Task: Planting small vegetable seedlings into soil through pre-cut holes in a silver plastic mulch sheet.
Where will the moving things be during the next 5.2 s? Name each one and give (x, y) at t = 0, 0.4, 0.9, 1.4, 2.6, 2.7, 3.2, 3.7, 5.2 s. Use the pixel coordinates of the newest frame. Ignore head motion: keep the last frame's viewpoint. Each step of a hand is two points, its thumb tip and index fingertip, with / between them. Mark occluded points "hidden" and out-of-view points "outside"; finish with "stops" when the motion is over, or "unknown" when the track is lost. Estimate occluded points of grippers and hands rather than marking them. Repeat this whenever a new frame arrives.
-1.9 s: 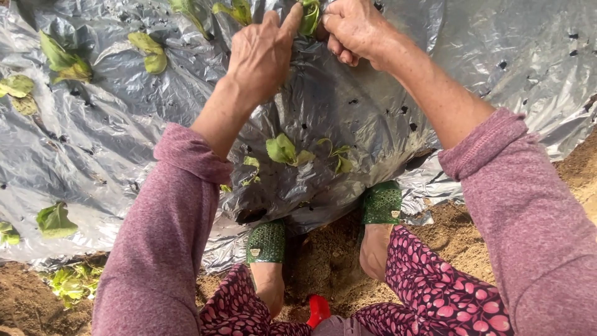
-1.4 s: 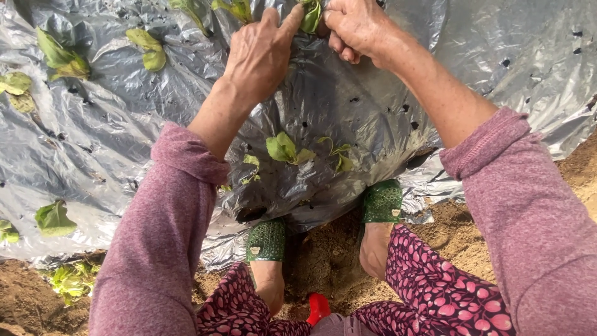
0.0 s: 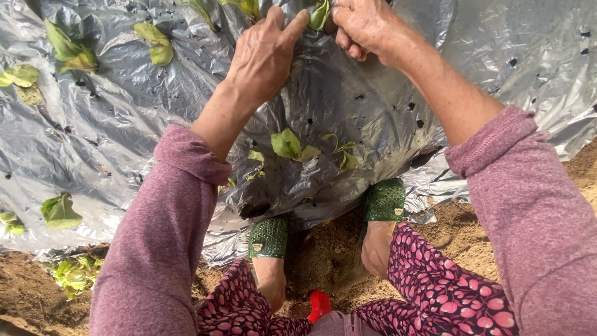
left hand: (278, 30)/(300, 4) (276, 36)/(298, 11) (276, 41)/(298, 18) (272, 49)/(301, 23) (273, 52)/(302, 18) (271, 52)/(302, 20) (272, 59)/(311, 34) (283, 60)/(312, 35) (260, 231)/(261, 227)
right hand: (337, 11)/(338, 25) (337, 11)/(338, 25) (338, 12)/(337, 23) (337, 11)/(339, 23) (337, 13)/(332, 12) (340, 16)/(338, 31) (338, 27)/(331, 45) (328, 35)/(323, 50) (351, 146)/(357, 144)

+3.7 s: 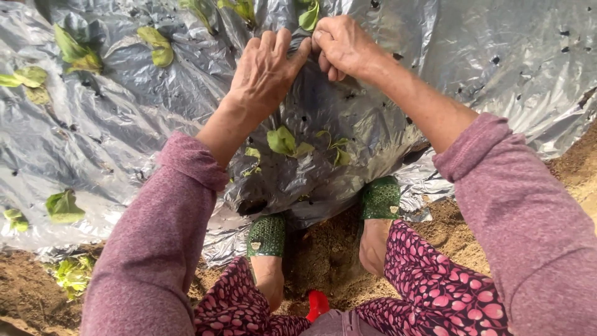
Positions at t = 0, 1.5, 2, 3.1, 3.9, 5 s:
thin green seedling with narrow leaves: (337, 148) (343, 139) (395, 127) (384, 93) stops
left hand: (277, 60)/(304, 37) (256, 226)/(257, 222) (275, 220)/(275, 215) (340, 160)/(333, 137) (344, 160)/(341, 141) (352, 150)/(336, 126)
right hand: (319, 36)/(315, 50) (344, 143)/(350, 140) (388, 131)/(393, 106) (361, 141)/(352, 133) (360, 144)/(357, 142) (356, 146)/(346, 139)

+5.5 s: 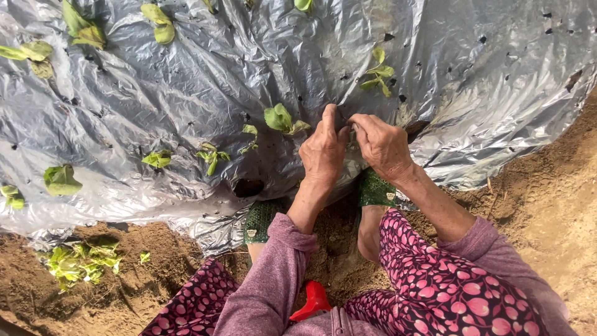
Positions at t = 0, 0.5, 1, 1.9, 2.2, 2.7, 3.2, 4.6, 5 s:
right hand: (356, 124)/(349, 119) (350, 130)/(342, 118) (356, 130)/(344, 115) (353, 135)/(342, 117) (355, 132)/(343, 113) (355, 143)/(342, 114) (364, 140)/(345, 114) (358, 134)/(340, 112) (358, 135)/(342, 116)

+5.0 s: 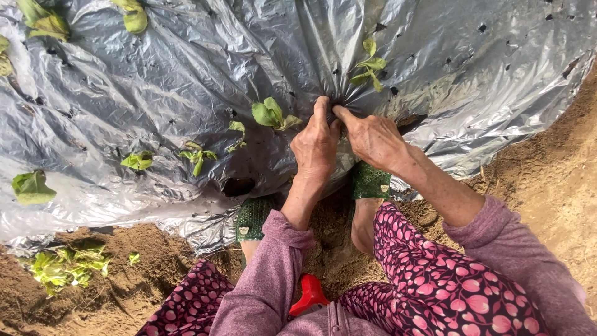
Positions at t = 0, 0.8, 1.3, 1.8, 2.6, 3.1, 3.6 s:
thin green seedling with narrow leaves: (370, 66) (370, 66) (370, 66) (370, 66) (370, 66) (377, 70) (378, 93)
right hand: (353, 129)/(335, 109) (352, 114)/(337, 103) (342, 128)/(331, 116) (351, 130)/(334, 111) (359, 113)/(350, 105) (377, 71)/(381, 65) (376, 91)/(377, 90)

